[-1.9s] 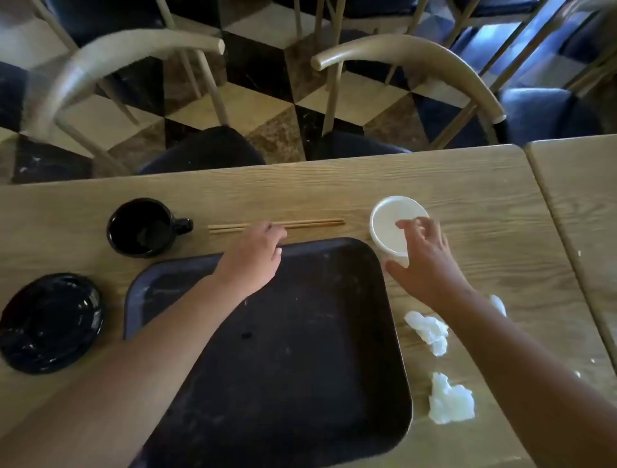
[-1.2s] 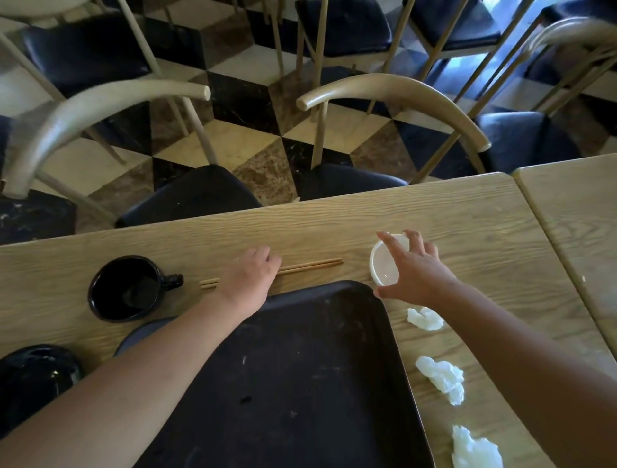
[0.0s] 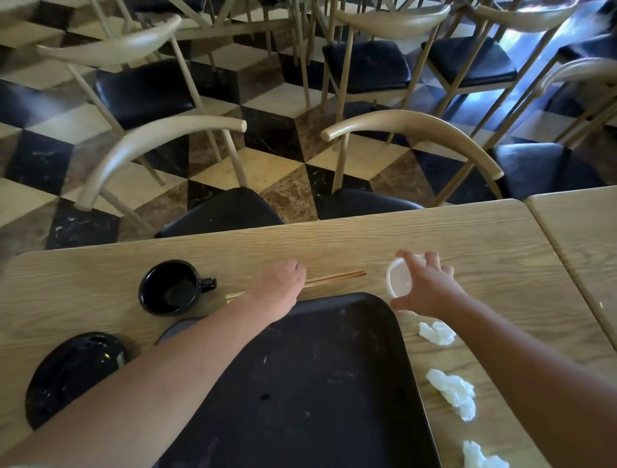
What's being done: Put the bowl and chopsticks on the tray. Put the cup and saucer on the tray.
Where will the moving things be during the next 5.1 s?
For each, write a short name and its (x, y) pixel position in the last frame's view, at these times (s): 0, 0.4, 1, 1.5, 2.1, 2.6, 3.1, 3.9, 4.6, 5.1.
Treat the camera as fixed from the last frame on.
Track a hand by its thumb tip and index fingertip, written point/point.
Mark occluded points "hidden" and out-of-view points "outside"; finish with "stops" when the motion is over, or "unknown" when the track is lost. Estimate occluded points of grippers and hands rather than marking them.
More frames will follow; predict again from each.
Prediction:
white bowl: (413, 280) (407, 296) (377, 340) (375, 360) (375, 357) (372, 344) (372, 338) stops
pair of wooden chopsticks: (297, 285) (293, 319) (281, 350) (273, 339) (268, 323) stops
left hand: (287, 285)/(294, 278) (280, 320)/(288, 312) (253, 378)/(268, 355) (246, 365)/(264, 343) (241, 346)/(259, 331) (245, 341)/(262, 324) (245, 341)/(259, 326) (220, 423)/(208, 408) (29, 427)/(10, 412) (39, 420)/(27, 407)
right hand: (388, 306)/(396, 252) (382, 323)/(394, 261) (354, 374)/(360, 303) (354, 395)/(359, 321) (351, 391)/(359, 319) (350, 377)/(356, 309) (345, 374)/(357, 301) (332, 388)/(334, 347) (211, 310)/(214, 288) (201, 298)/(205, 289)

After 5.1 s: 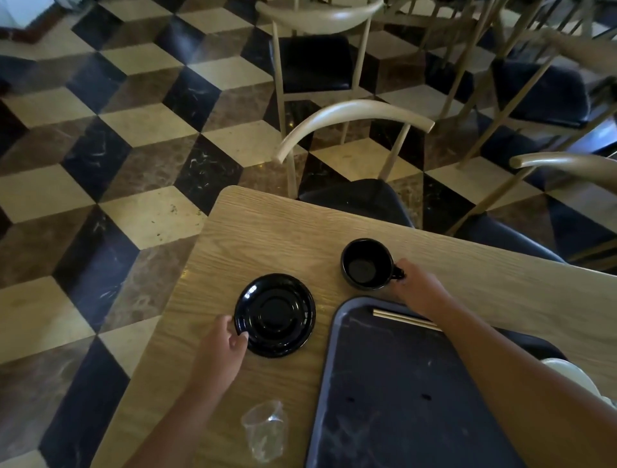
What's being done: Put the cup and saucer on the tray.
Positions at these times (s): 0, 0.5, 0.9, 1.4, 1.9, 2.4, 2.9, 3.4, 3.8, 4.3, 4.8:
black cup: (367, 263) (357, 263) (369, 276) (427, 303) (473, 344) (462, 365) (417, 364) (405, 363) (398, 364) stops
black saucer: (275, 315) (275, 315) (279, 312) (291, 319) (366, 361) (389, 367) (384, 364) (384, 365) (385, 365) (391, 366) (391, 366)
left hand: (246, 331)/(232, 315) (249, 336)/(239, 323) (253, 328)/(246, 322) (264, 339)/(266, 334) (335, 377)/(338, 369) (361, 379)/(355, 363) (356, 370)/(342, 349) (354, 370)/(341, 350) (353, 369)/(350, 357) (351, 391)/(345, 372) outside
right hand: (390, 283)/(391, 276) (377, 277)/(379, 291) (396, 287)/(388, 303) (459, 322)/(438, 340) (505, 368)/(486, 390) (495, 390)/(481, 411) (449, 386)/(436, 405) (437, 373)/(443, 397) (431, 371)/(432, 393) (460, 402)/(453, 391) outside

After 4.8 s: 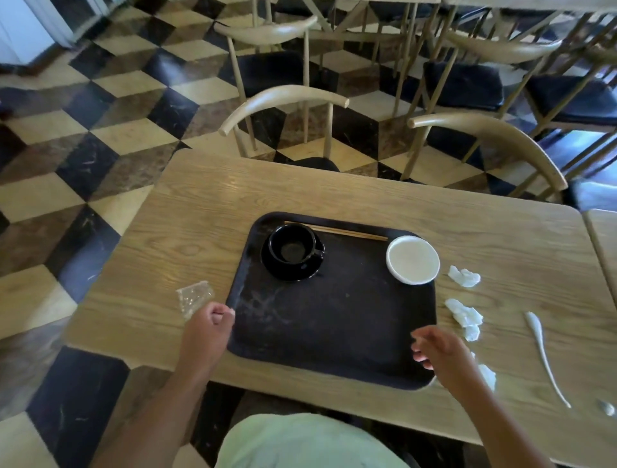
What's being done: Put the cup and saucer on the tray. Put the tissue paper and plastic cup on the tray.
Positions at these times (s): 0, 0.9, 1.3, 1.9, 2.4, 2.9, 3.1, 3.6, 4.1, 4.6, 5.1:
clear plastic cup: (196, 298) (196, 298) (203, 295) (204, 283) (249, 282) (263, 292) (265, 297) (260, 297) (259, 299) stops
crumpled white tissue: (464, 277) (464, 277) (464, 277) (464, 277) (464, 277) (464, 277) (458, 275) (445, 286) (404, 301) stops
crumpled white tissue: (466, 317) (466, 317) (466, 317) (466, 317) (470, 315) (461, 294) (456, 287) (431, 301) (404, 317) (406, 334) (406, 334)
large crumpled white tissue: (486, 376) (486, 376) (456, 377) (460, 335) (451, 324) hidden hidden hidden hidden (402, 369) (402, 369)
left hand: (232, 311)/(233, 313) (220, 295)/(193, 274) (219, 305)/(204, 286) (228, 290)/(186, 274) (266, 285)/(232, 255) (278, 298)/(251, 266) (279, 307)/(256, 273) (275, 310)/(253, 279) (269, 319)/(246, 278) (269, 339)/(240, 294) (351, 337)/(344, 313)
right hand: (422, 346)/(412, 343) (446, 382)/(461, 352) (444, 382)/(452, 371) (447, 330)/(461, 302) (443, 325)/(448, 320) (458, 297)/(476, 274) (456, 288)/(471, 264) (442, 292)/(449, 281) (402, 318)/(411, 288) (388, 366)/(420, 321) (422, 355)/(425, 340)

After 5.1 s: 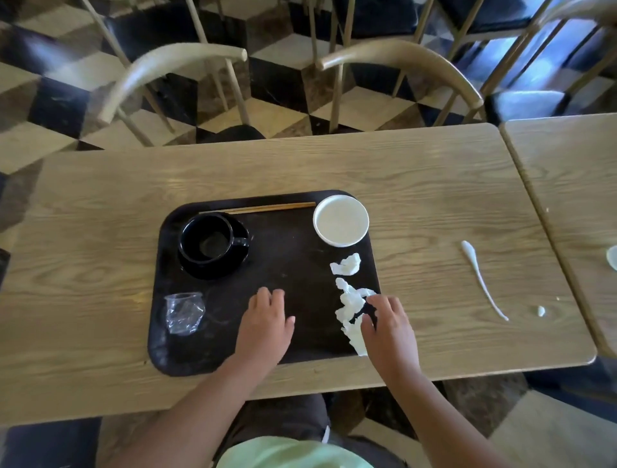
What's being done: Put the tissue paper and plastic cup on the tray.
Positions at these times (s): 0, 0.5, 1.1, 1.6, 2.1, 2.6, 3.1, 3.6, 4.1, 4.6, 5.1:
crumpled white tissue: (351, 299) (346, 294) (405, 278) (473, 224) (453, 256) (473, 330) (470, 244) (475, 381) (473, 257) (479, 387) (489, 259)
left hand: (293, 320)/(282, 298) (331, 299)/(313, 257) (355, 285)/(319, 252) (357, 281)/(320, 250) stops
right hand: (367, 317)/(368, 301) (348, 309)/(356, 300) (403, 283)/(406, 279) (475, 229)/(475, 223) (466, 257)/(460, 256) (481, 324)/(468, 325) (485, 247)/(477, 243) (498, 379)/(485, 375) (486, 259)/(482, 257) (501, 392)/(490, 386) (503, 264)/(497, 261)

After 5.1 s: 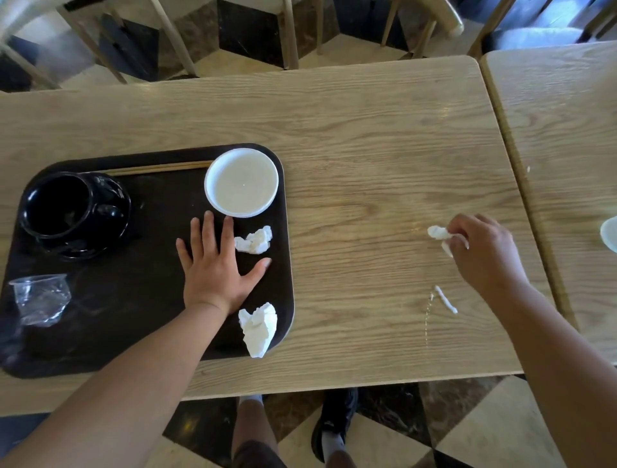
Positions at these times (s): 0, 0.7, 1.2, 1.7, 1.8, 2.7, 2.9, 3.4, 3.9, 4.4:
crumpled white tissue: (442, 234) (459, 303) (421, 352) (520, 276) (529, 263) (400, 360) (344, 324) (268, 281) (250, 284) (256, 287)
left hand: (265, 259)/(226, 221) (265, 259)/(226, 221) (264, 259)/(226, 221) (264, 258)/(226, 219) (263, 257)/(226, 220) (264, 257)/(227, 220) (251, 268)/(223, 226) (184, 307)/(182, 259) (146, 319)/(143, 265) (149, 332)/(137, 263)
right hand: (459, 240)/(452, 237) (476, 308)/(470, 309) (443, 358)/(436, 358) (534, 285)/(528, 280) (536, 273)/(534, 269) (418, 355)/(411, 362) (366, 316)/(353, 321) (281, 274)/(258, 277) (259, 278)/(249, 279) (262, 291)/(254, 284)

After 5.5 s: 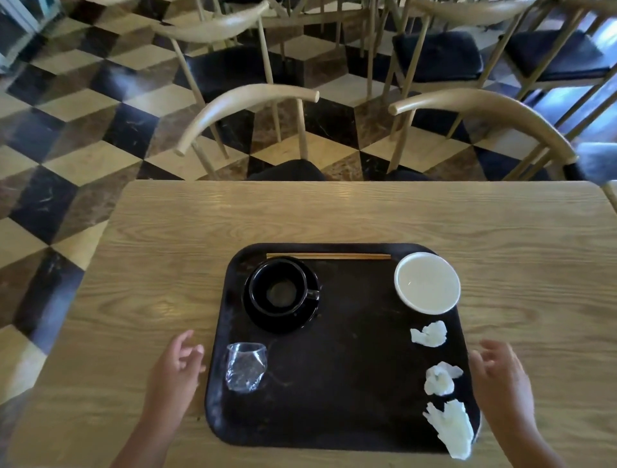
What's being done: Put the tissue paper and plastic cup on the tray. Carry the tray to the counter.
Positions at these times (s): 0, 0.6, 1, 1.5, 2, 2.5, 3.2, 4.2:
white bowl: (427, 283) (427, 283) (426, 281) (472, 239) (528, 162) (350, 180) hidden hidden
pair of wooden chopsticks: (329, 256) (329, 256) (328, 255) (335, 204) (310, 143) (138, 213) outside hidden
black cup: (279, 288) (279, 288) (278, 285) (261, 235) (183, 185) outside hidden hidden
black saucer: (281, 296) (281, 296) (281, 293) (266, 251) (200, 216) (12, 364) hidden hidden
clear plastic cup: (246, 367) (246, 367) (244, 365) (210, 342) (109, 365) outside hidden hidden
crumpled white tissue: (429, 335) (429, 335) (429, 334) (469, 313) (532, 278) (404, 301) outside hidden
crumpled white tissue: (442, 378) (442, 378) (439, 379) (485, 372) (567, 377) (472, 400) outside hidden
large crumpled white tissue: (451, 427) (451, 427) (450, 428) (504, 448) outside outside outside hidden
dark rectangular tray: (340, 341) (340, 337) (336, 337) (337, 315) (315, 319) (206, 440) outside hidden
left hand: (201, 348)/(194, 331) (223, 326)/(226, 332) (225, 323)/(223, 331) (187, 283)/(182, 288) (89, 266)/(80, 276) outside unknown
right hand: (473, 358)/(475, 351) (454, 341)/(458, 355) (455, 341)/(458, 356) (509, 322)/(508, 337) (592, 292)/(614, 334) (454, 280)/(485, 318) outside unknown

